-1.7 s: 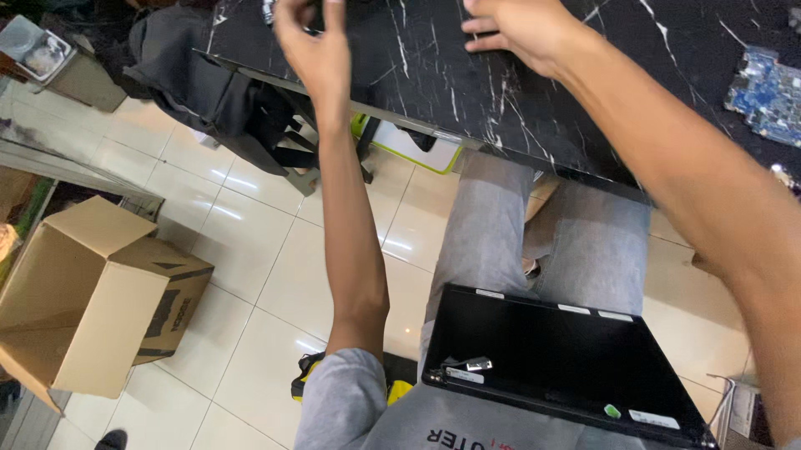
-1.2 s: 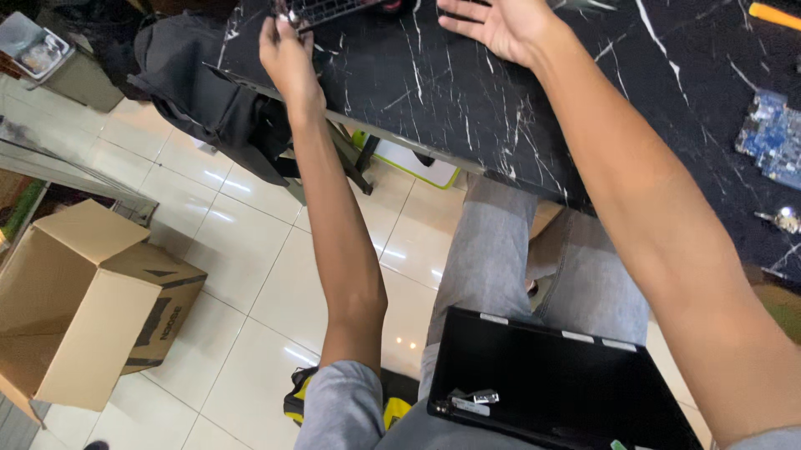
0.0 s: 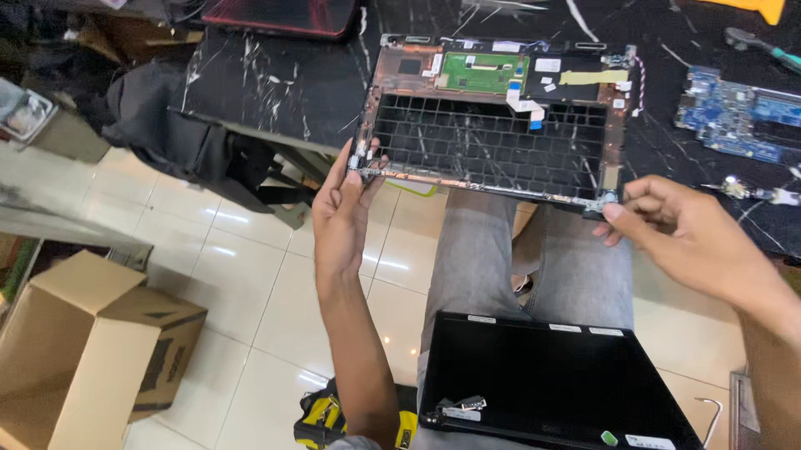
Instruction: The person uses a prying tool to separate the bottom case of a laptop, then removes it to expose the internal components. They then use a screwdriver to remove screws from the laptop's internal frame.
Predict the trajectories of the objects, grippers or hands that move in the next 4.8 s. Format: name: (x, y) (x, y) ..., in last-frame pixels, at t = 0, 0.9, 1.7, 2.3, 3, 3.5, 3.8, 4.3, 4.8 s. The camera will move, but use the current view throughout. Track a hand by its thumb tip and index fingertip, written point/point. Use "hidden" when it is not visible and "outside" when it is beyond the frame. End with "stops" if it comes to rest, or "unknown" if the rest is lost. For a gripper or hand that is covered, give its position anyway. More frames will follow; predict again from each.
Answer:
laptop palmrest frame: (493, 121) (508, 115) stops
black Dell laptop screen: (547, 381) (547, 381) (547, 381) (547, 381) (561, 354) (552, 289) (558, 271) (506, 215) (487, 236)
left hand: (356, 173)/(354, 140) (390, 158)/(377, 134) (400, 166)/(374, 138) (409, 180)/(373, 153) (444, 375)/(486, 343) (464, 296)/(466, 283) (445, 272)/(442, 241) (407, 200)/(395, 171) (401, 206)/(393, 186)
right hand: (608, 212)/(608, 219) (626, 204)/(631, 185) (645, 100)/(648, 96) (634, 205)/(617, 181) (700, 414)/(669, 368) (671, 315)/(675, 319) (708, 315)/(771, 347) (622, 263)/(618, 254) (583, 270)/(582, 262)

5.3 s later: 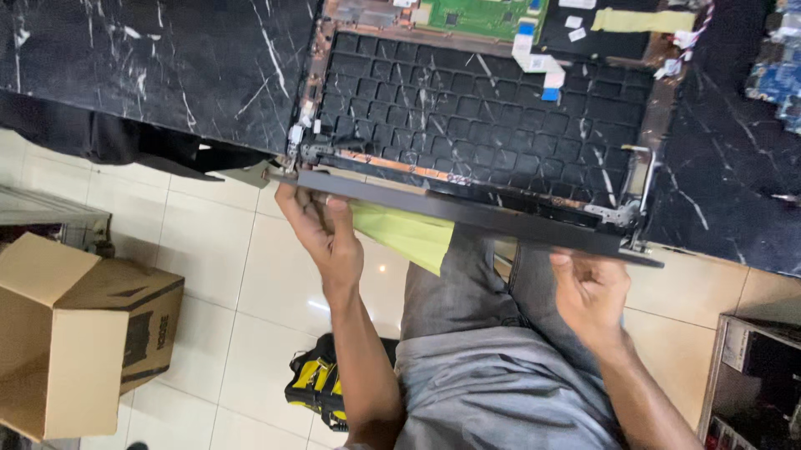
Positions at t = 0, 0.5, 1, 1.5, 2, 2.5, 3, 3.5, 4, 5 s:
black Dell laptop screen: (463, 219) (471, 209) (471, 208) (462, 206) (458, 204) (459, 200) (486, 209) (508, 218) (511, 220) (517, 211)
left hand: (333, 202)/(300, 167) (339, 188)/(298, 177) (343, 186)/(301, 176) (344, 189)/(303, 178) (343, 186)/(299, 175) (343, 185)/(299, 172) (367, 192)/(329, 186) (390, 202)/(350, 193) (394, 213)/(335, 215) (614, 241)/(617, 212)
right hand: (565, 253)/(555, 254) (565, 248)/(562, 257) (560, 237)/(555, 250) (590, 244)/(570, 266) (652, 263)/(577, 240) (647, 230)/(588, 237) (700, 244)/(612, 198) (721, 253)/(640, 214) (691, 261)/(688, 240) (680, 256)/(694, 241)

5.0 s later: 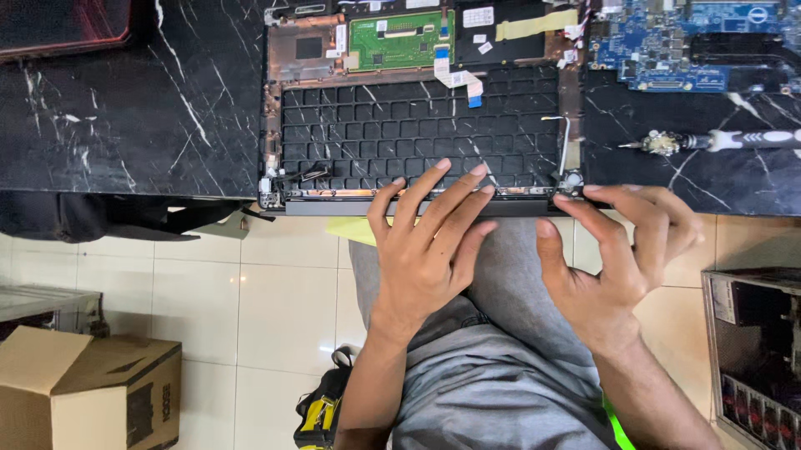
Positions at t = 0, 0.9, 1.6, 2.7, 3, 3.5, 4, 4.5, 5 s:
black and white screwdriver: (720, 140) (680, 148) (589, 140) (479, 111) (496, 119) (553, 131) (557, 151) (587, 153) (609, 159)
left hand: (493, 217)/(488, 192) (632, 154)/(647, 119) (445, 147)/(464, 136) (324, 139)/(333, 132) (338, 147)/(358, 138) (392, 136)/(403, 129) (436, 153)/(438, 147) (470, 156)/(475, 146) (489, 161)/(494, 147)
right hand: (547, 218)/(561, 203) (706, 150)/(716, 150) (574, 135)/(594, 103) (458, 93)/(439, 81) (490, 103)/(465, 87) (560, 126)/(563, 103) (570, 150)/(593, 125) (605, 150)/(622, 128) (616, 169)/(661, 136)

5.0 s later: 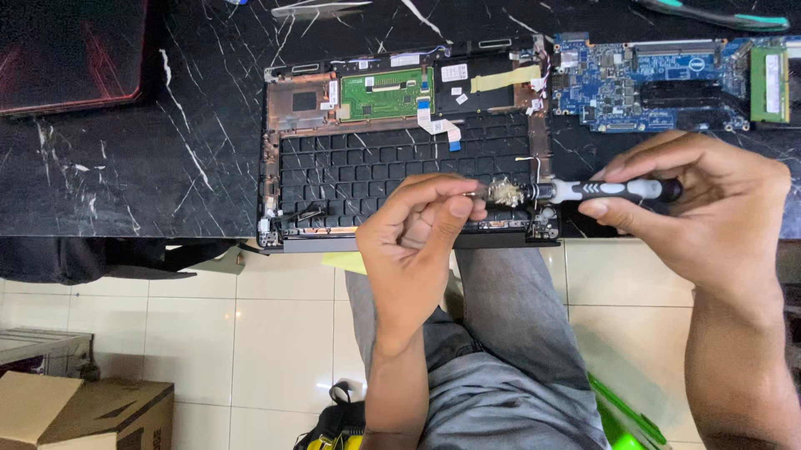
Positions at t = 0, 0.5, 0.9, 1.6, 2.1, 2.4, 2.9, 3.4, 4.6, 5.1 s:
black and white screwdriver: (582, 190) (626, 154) (663, 129) (661, 132) (673, 130) (697, 139) (695, 149) (670, 151) (643, 157) (632, 161)
left hand: (465, 201)/(468, 189) (519, 189)/(503, 132) (570, 190)/(530, 184) (546, 188)/(536, 191) (529, 192)/(544, 177) (531, 207)/(549, 200) (519, 213)/(530, 210) (520, 229)/(525, 218) (529, 249)/(517, 223) (527, 249)/(515, 221)
right hand: (581, 202)/(617, 174) (656, 153)/(680, 142) (687, 127)/(709, 124) (680, 125)/(713, 124) (690, 125)/(724, 121) (717, 124)/(773, 106) (683, 144)/(766, 106) (635, 155)/(706, 119) (607, 174)/(659, 120) (593, 183)/(643, 131)

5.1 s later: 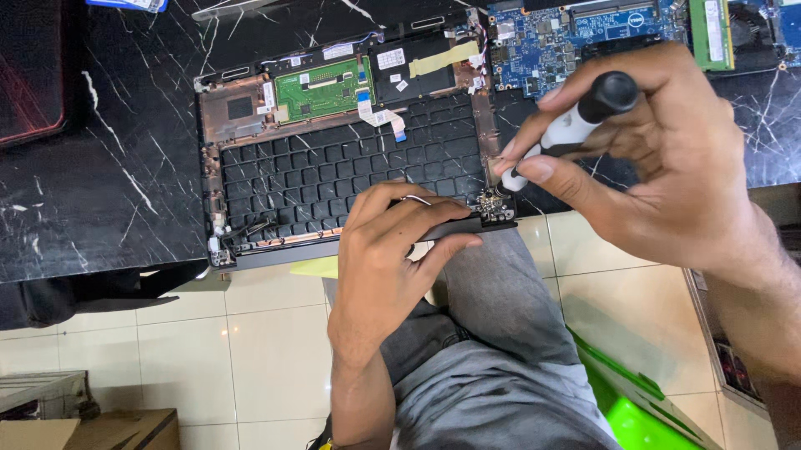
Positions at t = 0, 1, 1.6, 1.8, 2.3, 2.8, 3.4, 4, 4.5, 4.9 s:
black and white screwdriver: (559, 138) (514, 161) (519, 166) (506, 163) (498, 178) (510, 185) (577, 143) (647, 100) (598, 165) (547, 178)
left hand: (478, 239)/(463, 211) (478, 246)/(461, 210) (480, 250)/(462, 216) (476, 244)/(458, 210) (478, 250)/(457, 213) (478, 251)/(460, 218) (482, 252)/(459, 220) (477, 253)/(460, 197) (461, 217)/(457, 187) (414, 208)/(431, 192)
right hand: (527, 165)/(565, 105) (468, 219)/(523, 146) (467, 206)/(509, 148) (487, 205)/(469, 179) (464, 223)/(502, 168) (505, 213)/(481, 195) (455, 213)/(482, 166) (606, 108)/(594, 105) (610, 159)/(687, 127) (552, 177)/(614, 149)

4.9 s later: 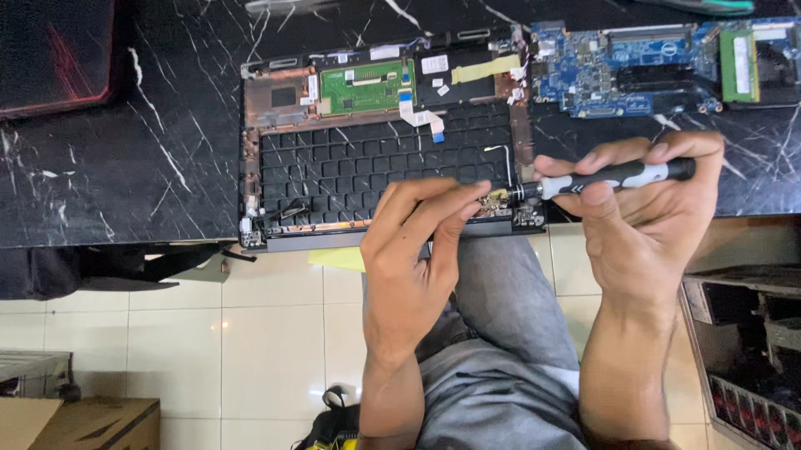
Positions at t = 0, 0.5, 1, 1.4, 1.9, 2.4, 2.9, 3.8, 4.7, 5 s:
black and white screwdriver: (588, 184) (561, 187) (549, 187) (555, 190) (597, 190) (598, 189) (591, 193) (669, 155) (615, 162) (623, 172)
left hand: (463, 200)/(483, 186) (425, 192)/(437, 192) (412, 195)/(419, 184) (422, 193)/(434, 179) (474, 199)/(482, 184) (481, 201)/(484, 184) (491, 208)/(493, 190) (543, 245)/(531, 204) (540, 243)/(521, 206) (542, 244)/(521, 209)
right hand: (595, 183)/(656, 161) (570, 187)/(635, 170) (567, 188)/(630, 185) (574, 191)/(637, 191) (624, 190)/(676, 183) (622, 177)/(669, 185) (627, 193)/(665, 184) (622, 183)/(712, 71) (576, 177)/(623, 90) (580, 205)/(632, 147)

